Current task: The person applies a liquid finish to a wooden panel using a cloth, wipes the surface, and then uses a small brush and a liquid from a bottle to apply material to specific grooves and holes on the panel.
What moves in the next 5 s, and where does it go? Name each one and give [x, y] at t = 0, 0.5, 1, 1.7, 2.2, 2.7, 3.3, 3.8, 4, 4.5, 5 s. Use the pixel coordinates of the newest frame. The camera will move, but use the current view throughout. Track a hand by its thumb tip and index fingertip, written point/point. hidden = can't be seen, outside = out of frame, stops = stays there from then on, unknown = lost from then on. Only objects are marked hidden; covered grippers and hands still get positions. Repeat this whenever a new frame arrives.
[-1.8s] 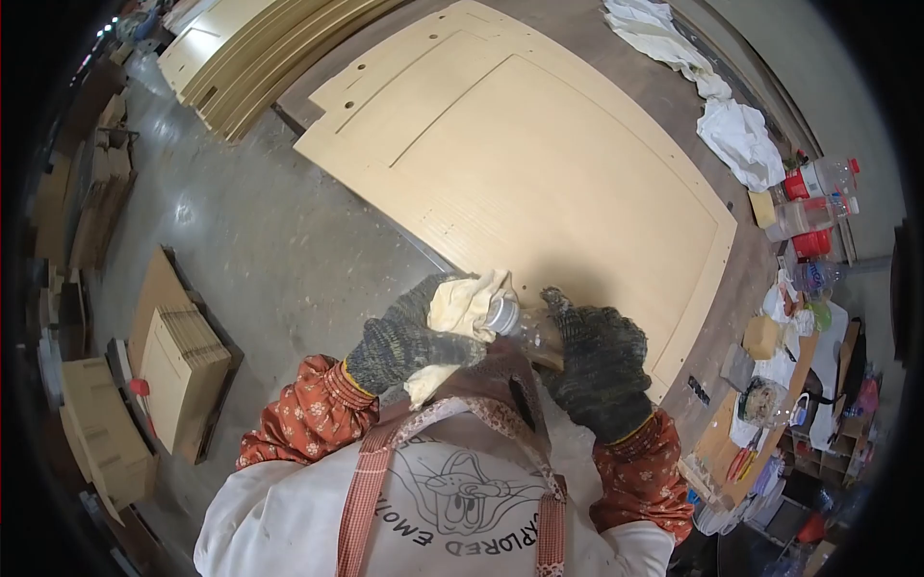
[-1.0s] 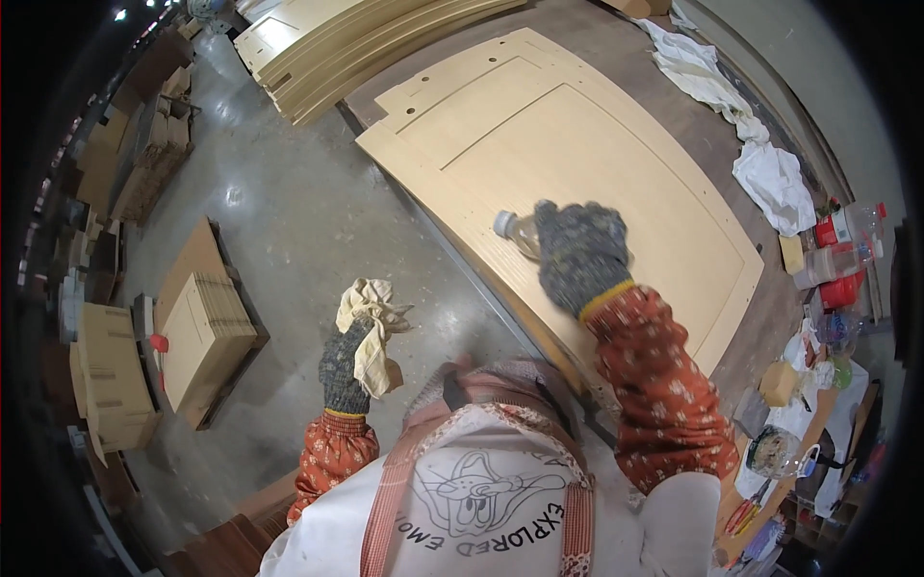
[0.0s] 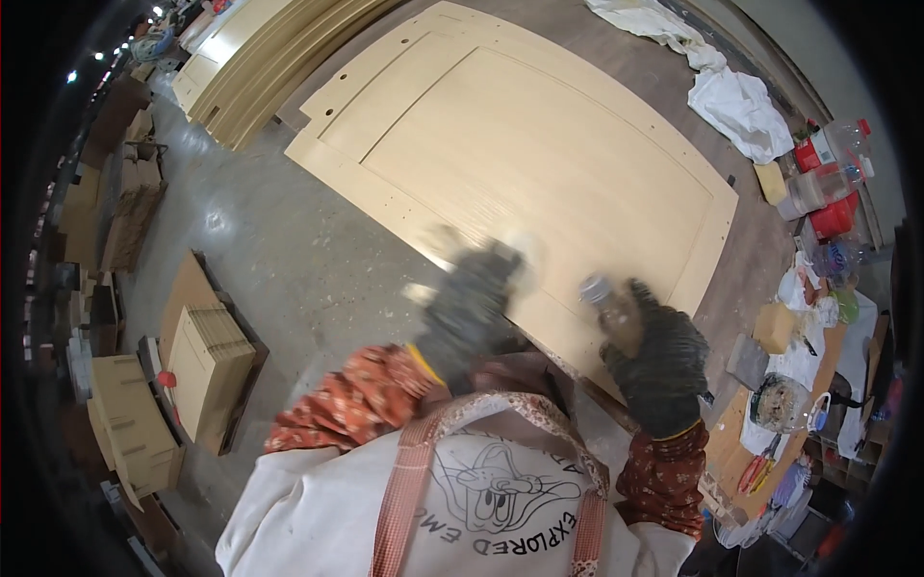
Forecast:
cream wiping cloth: [505, 257] [468, 221] [474, 217] [659, 392] [330, 156] [331, 157] [322, 294] [254, 247] [295, 149] [340, 148] [428, 192]
small clear bottle with white cap: [615, 313] [697, 309] [734, 325] [743, 341] [740, 347] [734, 338] [450, 209] [419, 192] [474, 205] [695, 275] [751, 324]
left hand: [488, 282]/[507, 252] [465, 259]/[481, 229] [466, 273]/[494, 249] [606, 384]/[616, 378] [345, 190]/[341, 169] [346, 196]/[347, 170] [319, 308]/[312, 285] [257, 265]/[248, 244] [305, 184]/[298, 161] [355, 185]/[353, 161] [413, 233]/[421, 204]
right hand: [615, 343]/[637, 283] [653, 316]/[709, 287] [697, 323]/[745, 303] [707, 345]/[758, 335] [729, 349]/[763, 344] [697, 341]/[750, 321] [479, 237]/[471, 179] [437, 199]/[439, 167] [480, 244]/[484, 174] [653, 299]/[703, 247] [762, 313]/[787, 298]

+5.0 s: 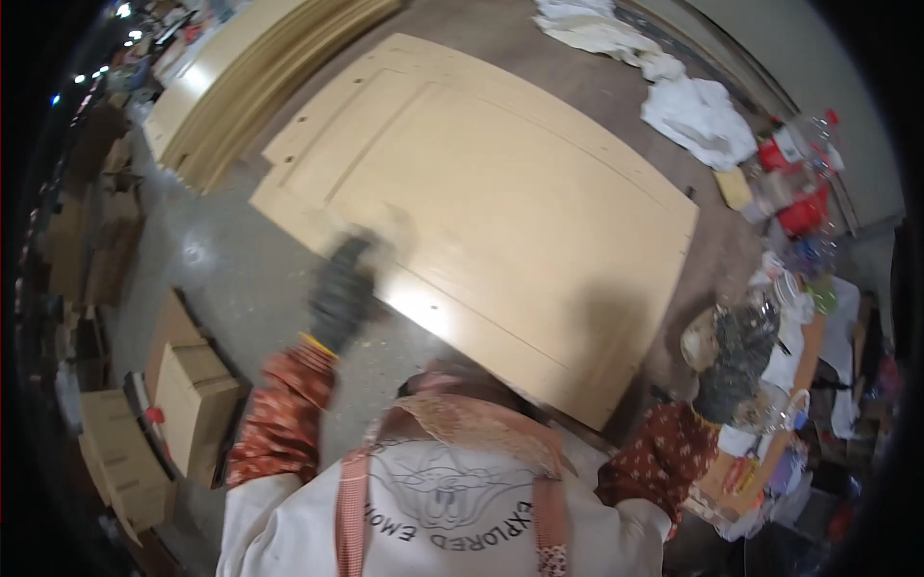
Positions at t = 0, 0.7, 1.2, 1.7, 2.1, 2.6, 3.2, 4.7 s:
cream wiping cloth: [384, 234] [480, 279] [271, 185] [398, 176] [551, 311] [589, 207] [484, 94] [722, 273]
small clear bottle with white cap: [715, 333] [738, 225] [737, 228] [742, 222] stops
cream grooved wooden panel: [491, 224] [491, 224] [491, 224] [491, 224] [476, 202] [487, 228] [487, 249] [474, 222]
left hand: [373, 274]/[378, 246] [455, 326]/[467, 292] [263, 204]/[257, 193] [310, 204]/[336, 177] [256, 190]/[256, 178] [284, 223]/[286, 224] [298, 260]/[300, 249] [243, 185]/[238, 179]
right hand: [726, 322]/[752, 304] [746, 211]/[745, 206] [739, 241]/[756, 222] [324, 228]/[342, 173] [519, 345]/[534, 312] [564, 211]/[586, 178] [433, 73]/[446, 62] [719, 389]/[739, 375]

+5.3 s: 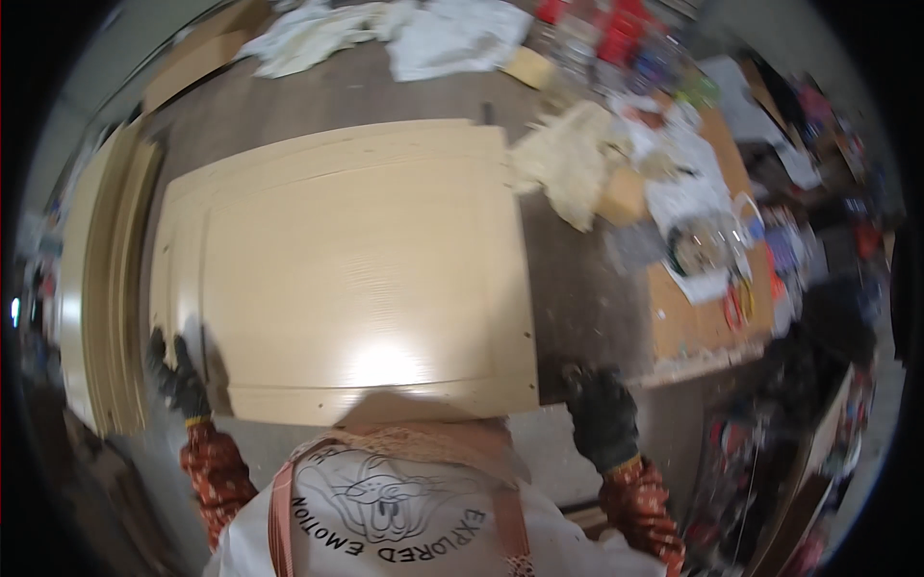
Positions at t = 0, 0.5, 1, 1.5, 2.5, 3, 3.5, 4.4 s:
thin dark blade tool: [573, 375] [480, 375] [336, 363] [282, 281] [238, 192] [238, 194] stops
left hand: [175, 339]/[158, 327] [212, 345]/[202, 331] [362, 382]/[358, 345] [270, 355]/[271, 335] [190, 315]/[174, 297] stops
right hand: [584, 394]/[577, 373] [600, 392]/[608, 389] [368, 365]/[353, 338] [295, 332]/[289, 322] [258, 191]/[259, 182] [261, 196]/[259, 188] [259, 193]/[255, 185] [261, 200]/[255, 194]

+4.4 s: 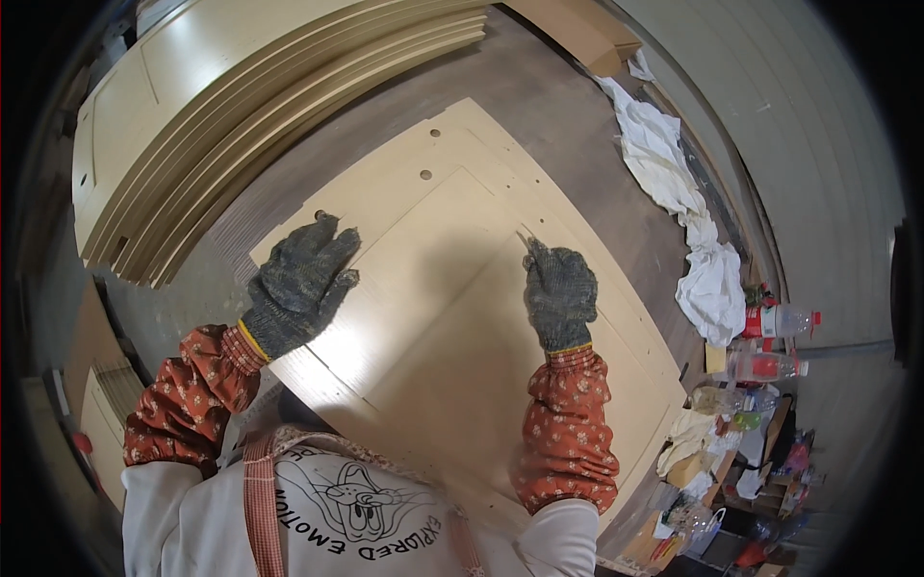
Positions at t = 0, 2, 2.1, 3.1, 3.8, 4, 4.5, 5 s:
cream grooved wooden panel: [469, 332] [469, 332] [469, 332] [469, 332] [541, 309] [579, 206] [551, 221] [563, 238]
thin dark blade tool: [525, 241] [465, 233] [473, 224] hidden hidden hidden hidden hidden
left hand: [345, 273]/[352, 235] [355, 291]/[359, 247] [355, 291]/[358, 246] [291, 247]/[266, 208] [228, 288]/[218, 253] [224, 207]/[202, 167] unknown
right hand: [534, 263]/[534, 249] [504, 249]/[493, 225] [504, 244]/[495, 222] [669, 474]/[686, 468] [681, 439]/[689, 434] [696, 420]/[703, 415] [686, 400]/[696, 393] [686, 370]/[695, 359]

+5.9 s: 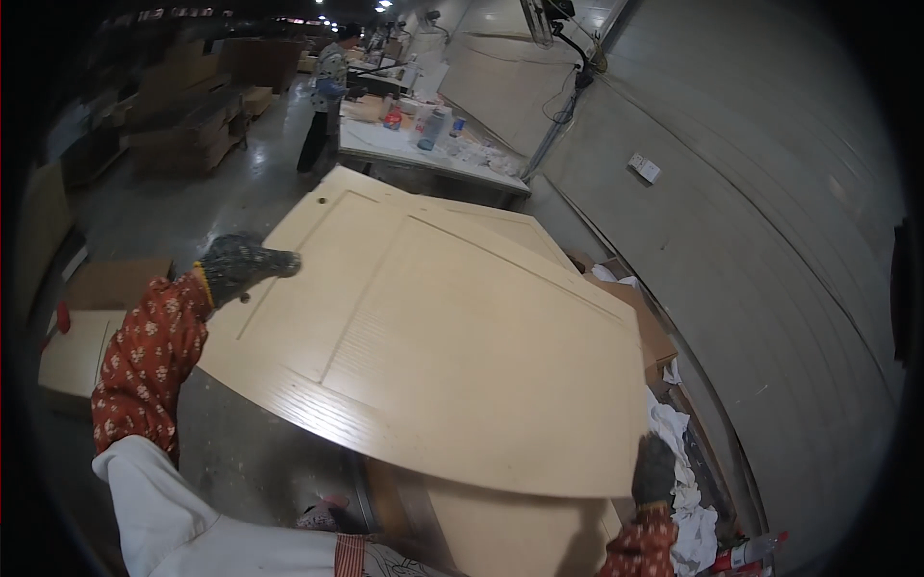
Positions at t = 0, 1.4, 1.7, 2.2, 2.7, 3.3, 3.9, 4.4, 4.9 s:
cream grooved wooden panel: [440, 332] [473, 277] [503, 305] stops
cream grooved wooden panel: [520, 534] [520, 534] [520, 534] [519, 551] [475, 573] [546, 543] [569, 542] [498, 563] [502, 573]
left hand: [295, 259]/[272, 267] [312, 269]/[314, 233] [418, 435]/[439, 407] [430, 446]/[432, 420] [354, 440]/[350, 428] [330, 422]/[332, 391] [339, 366]/[329, 330] [419, 402]/[389, 383] [520, 437]/[530, 441]
right hand: [639, 445]/[643, 437] [516, 349]/[535, 334] [537, 519]/[554, 509] outside outside outside outside outside outside

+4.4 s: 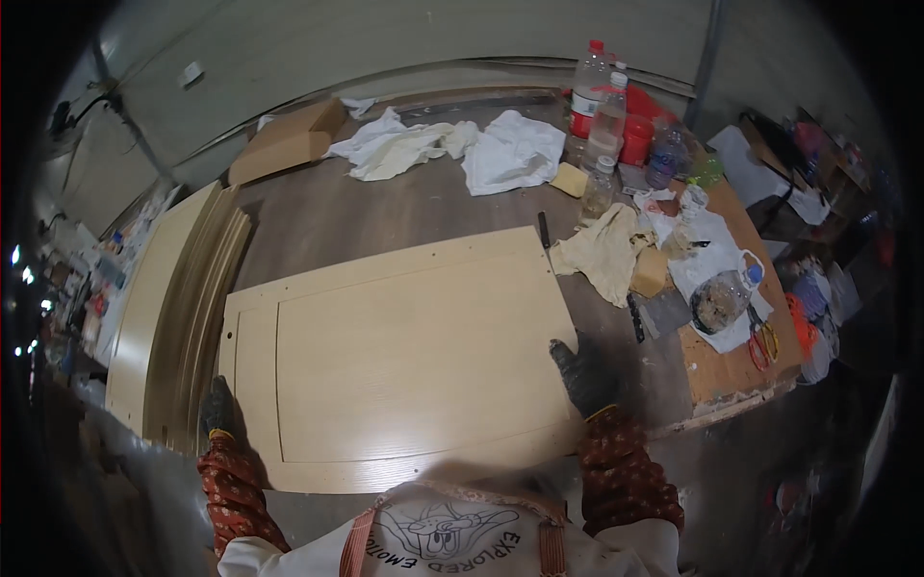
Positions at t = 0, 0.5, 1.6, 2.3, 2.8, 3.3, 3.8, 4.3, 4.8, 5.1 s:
cream grooved wooden panel: [397, 364] [416, 363] stops
grey sandpaper piece: [663, 312] [663, 312] [659, 316] [583, 334] [552, 273] [527, 256] [560, 267] [556, 255] [558, 258] [572, 256]
left hand: [223, 377]/[219, 390] [255, 310]/[264, 301] [461, 416]/[454, 401] [423, 426]/[400, 413] [434, 425]/[406, 411] stops
right hand: [554, 344]/[575, 330] [523, 374]/[527, 345] [679, 318]/[673, 297] [606, 370]/[589, 329] [557, 287]/[542, 263] [544, 272]/[525, 243] [570, 289]/[568, 259] [563, 279]/[557, 242] [570, 293]/[561, 259] [576, 280]/[572, 247]

